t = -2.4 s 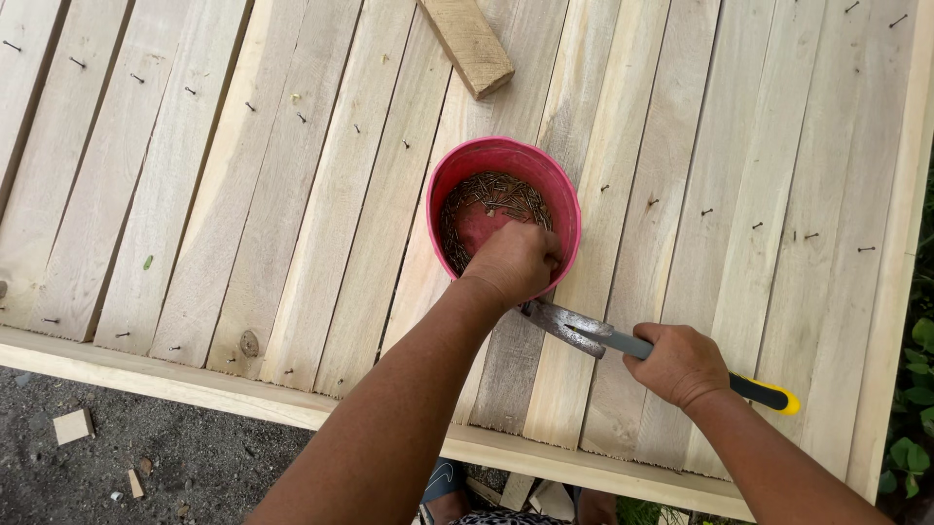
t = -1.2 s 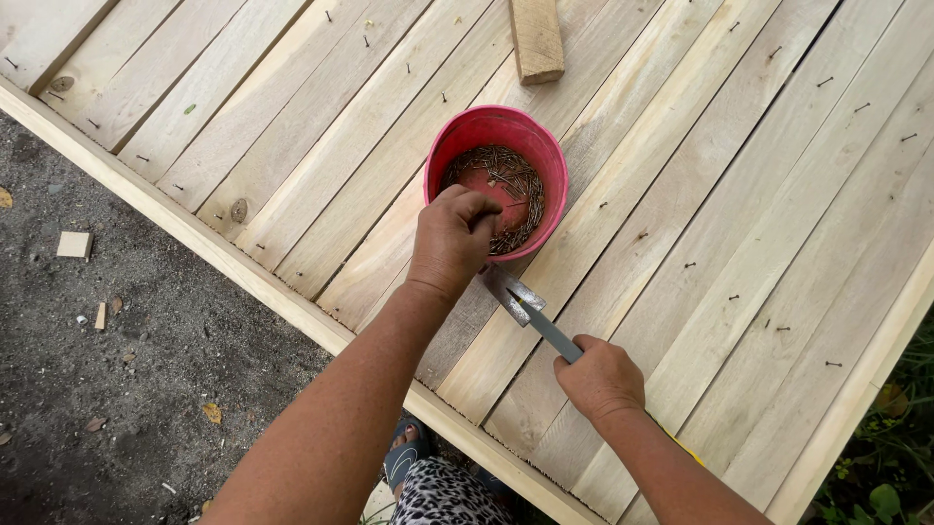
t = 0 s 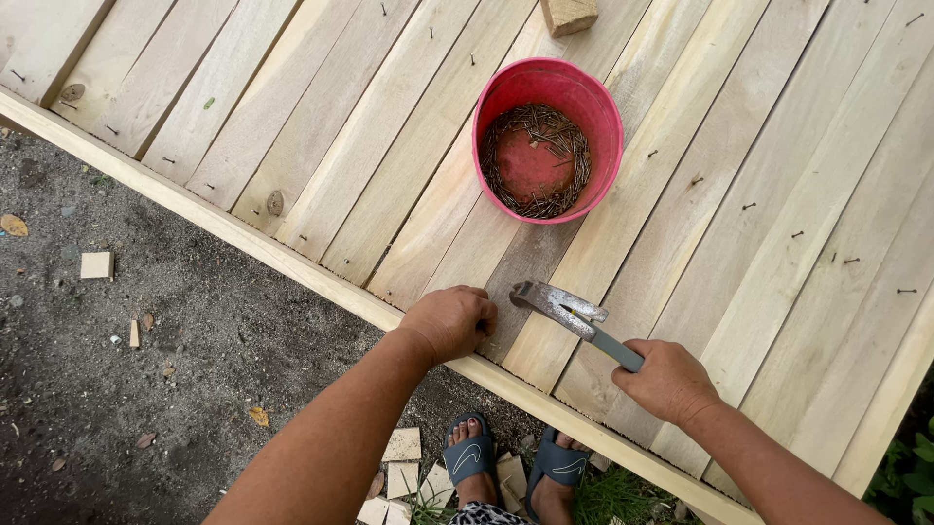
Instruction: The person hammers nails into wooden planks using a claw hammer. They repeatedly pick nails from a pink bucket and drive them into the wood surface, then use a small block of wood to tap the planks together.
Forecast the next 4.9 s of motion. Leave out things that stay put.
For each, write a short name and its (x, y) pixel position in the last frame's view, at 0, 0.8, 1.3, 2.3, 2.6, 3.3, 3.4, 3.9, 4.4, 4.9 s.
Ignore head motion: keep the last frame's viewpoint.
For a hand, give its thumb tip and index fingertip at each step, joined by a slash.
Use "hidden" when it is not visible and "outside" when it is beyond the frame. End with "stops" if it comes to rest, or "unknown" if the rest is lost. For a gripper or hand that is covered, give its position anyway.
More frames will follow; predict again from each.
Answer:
claw hammer with grey, black and yellow handle: (613, 347) (612, 371) (611, 347) (611, 351) (596, 352) (595, 364) (586, 367) (650, 311) (635, 326) (632, 326)
left hand: (477, 335)/(482, 334) (482, 330)/(478, 315) (471, 292)/(485, 287) (477, 296)/(494, 290) (473, 296)/(491, 291) (468, 299)/(486, 292) (469, 299)/(487, 292) (523, 218)/(537, 214) (550, 206)/(572, 194) (562, 228)/(579, 229)
right hand: (618, 375)/(620, 373) (613, 397)/(611, 379) (610, 384)/(615, 380) (620, 389)/(626, 386) (614, 387)/(616, 382) (607, 394)/(605, 386) (607, 397)/(602, 385) (653, 334)/(651, 328) (643, 339)/(643, 339) (640, 340)/(642, 345)

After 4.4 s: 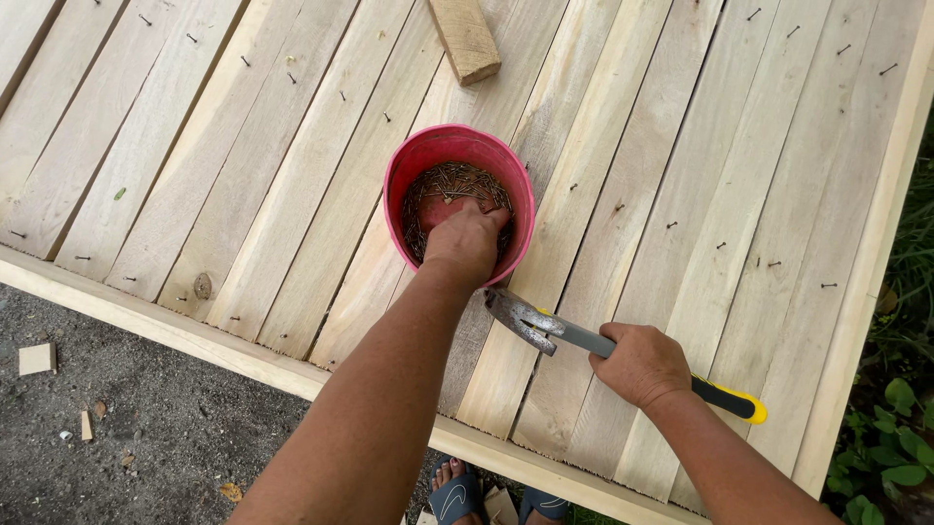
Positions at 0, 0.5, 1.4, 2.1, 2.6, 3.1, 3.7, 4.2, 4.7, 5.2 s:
claw hammer with grey, black and yellow handle: (588, 341) (586, 342) (557, 322) (553, 311) (571, 354) (582, 366) (576, 381) (566, 373) (584, 356) (588, 383)
small metal nail: hidden hidden (476, 219) (451, 377) (461, 372) (463, 372) (460, 372) (458, 373) (460, 370) (462, 379)
left hand: (487, 237)/(508, 222) (502, 257)/(519, 255) (469, 219)/(478, 202) (446, 382)/(451, 372) (454, 379)/(458, 373) (452, 380)/(459, 380) (457, 383)/(455, 378) (429, 367)/(431, 348) (444, 377)/(458, 368) (451, 389)/(454, 384)
right hand: (597, 353)/(598, 353) (595, 355)/(599, 359) (569, 336)/(575, 334) (575, 345)/(577, 329) (594, 387)/(599, 384) (599, 396)/(604, 393) (595, 414)/(604, 417) (587, 410)/(598, 410) (605, 398)/(613, 397) (601, 415)/(614, 414)

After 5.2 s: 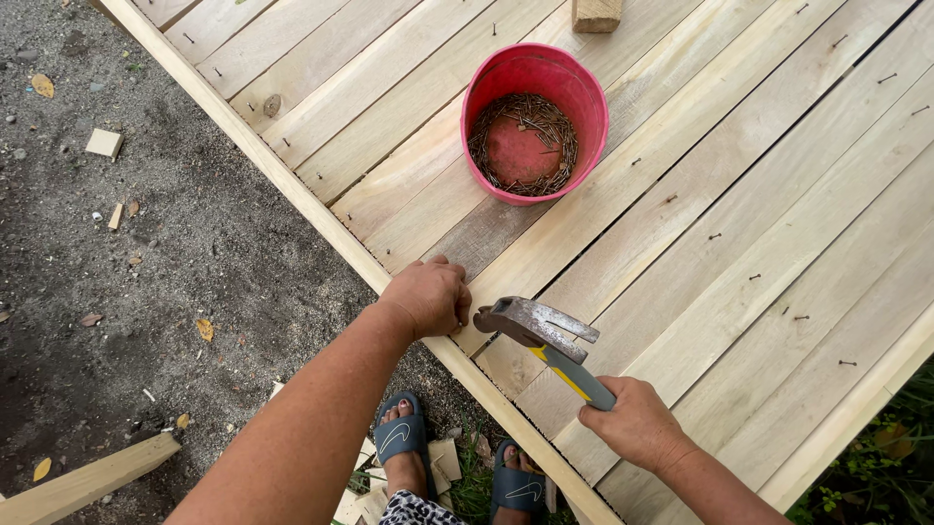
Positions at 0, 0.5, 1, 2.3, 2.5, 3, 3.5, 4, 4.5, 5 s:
claw hammer with grey, black and yellow handle: (581, 379) (570, 376) (575, 375) (576, 369) (569, 362) (571, 362) (616, 315) (608, 311) (607, 322) (609, 323)
pink bucket of nails: (534, 122) (534, 122) (534, 122) (534, 122) (534, 122) (534, 122) (534, 122) (532, 127) (514, 165) (516, 160)
left hand: (453, 326)/(457, 322) (453, 306)/(465, 305) (454, 304)/(462, 275) (455, 300)/(459, 279) (453, 303)/(456, 283) (457, 307)/(457, 287) (469, 326)/(465, 284) (540, 207)/(542, 197) (526, 219)/(548, 203) (525, 221)/(539, 217)
right hand: (581, 412)/(593, 419) (581, 405)/(588, 409) (579, 405)/(586, 406) (582, 385)/(582, 388) (578, 383)/(581, 383) (583, 391)/(583, 388) (625, 347)/(627, 347) (618, 348)/(624, 345) stops

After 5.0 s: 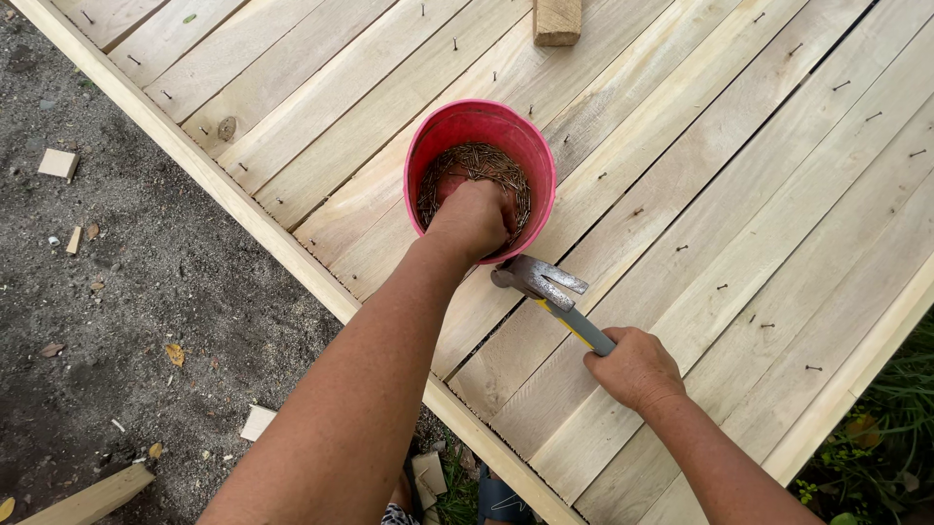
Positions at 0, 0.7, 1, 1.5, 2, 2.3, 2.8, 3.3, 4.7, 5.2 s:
claw hammer with grey, black and yellow handle: (585, 330) (586, 319) (592, 340) (610, 394) (611, 398) (612, 397) (617, 409) (604, 414) (587, 351) (587, 357)
small metal nail: hidden (499, 215) (470, 320) (486, 372) (487, 374) (489, 375) (486, 376) hidden (485, 320) (482, 329)
left hand: (497, 231)/(511, 227) (488, 218)/(501, 207) (468, 323)/(472, 315) (474, 376)/(480, 371) (474, 374)/(476, 369) (477, 381)/(485, 376) (477, 378)/(480, 370) (469, 379)/(479, 373) (467, 357)/(468, 351) (459, 364)/(460, 364)
right hand: (591, 361)/(598, 351) (594, 354)/(602, 343) (602, 384)/(611, 387) (623, 421)/(622, 413) (623, 425)/(621, 412) (623, 427)/(623, 414) (620, 440)/(624, 438) (613, 446)/(611, 434) (594, 377)/(596, 369) (597, 381)/(600, 378)

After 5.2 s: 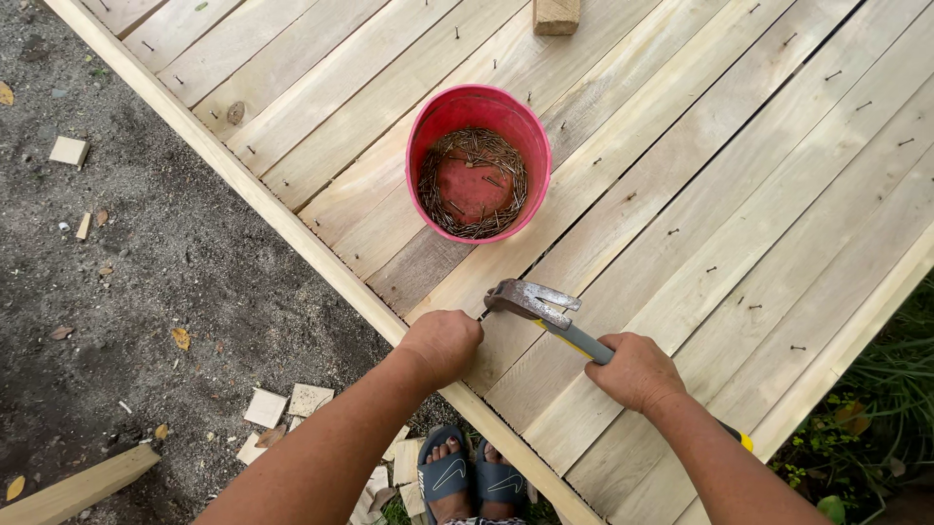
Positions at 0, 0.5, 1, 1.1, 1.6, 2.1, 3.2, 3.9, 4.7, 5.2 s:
claw hammer with grey, black and yellow handle: (584, 343) (580, 343) (551, 340) (545, 342) (515, 290) (509, 284) (512, 316) (503, 301) (462, 320) (464, 352)
small metal nail: (482, 315) (482, 318) (460, 320) (458, 315) hidden hidden (558, 424) (539, 422) (575, 492) outside
left hand: (458, 349)/(460, 349) (464, 358)/(465, 357) (450, 371)/(448, 362) (447, 374)/(445, 361) (456, 333)/(451, 330) (485, 351)/(481, 350) (553, 421)/(547, 420) (552, 415)/(545, 419) (572, 487)/(569, 492) (553, 524)/outside
right hand: (593, 366)/(596, 363) (590, 367)/(594, 361) (567, 369)/(573, 368) (563, 375)/(567, 373) (546, 293)/(543, 288) (538, 271)/(533, 272) (520, 296)/(517, 289) (508, 286)/(506, 273) (480, 299)/(474, 291) (481, 324)/(476, 316)

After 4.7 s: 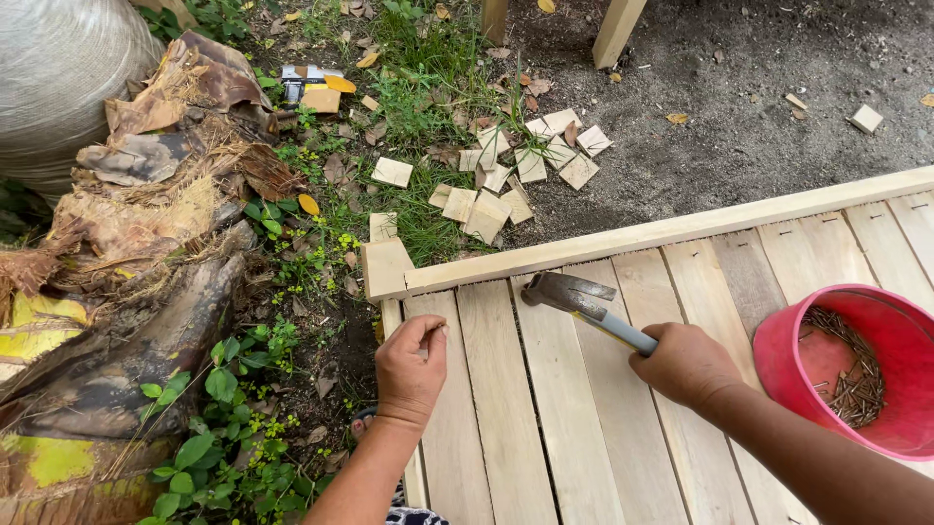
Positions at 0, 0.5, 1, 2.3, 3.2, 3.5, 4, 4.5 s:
claw hammer with grey, black and yellow handle: (625, 332) (601, 315) (602, 309) (514, 325) (492, 308) (494, 296) (495, 289) (489, 289)
small metal nail: (436, 327) (403, 295) (395, 271) hidden hidden hidden hidden hidden
left hand: (442, 327)/(440, 321) (411, 296)/(407, 294) (419, 293)/(414, 292) (423, 293)/(415, 290) (423, 325)/(414, 309) stops
right hand: (641, 360)/(643, 360) (622, 344)/(623, 347) (622, 343)/(625, 341) (524, 359)/(541, 342) (505, 340)/(525, 332) (511, 335)/(530, 330) (512, 326)/(537, 323) (504, 330)/(525, 329)

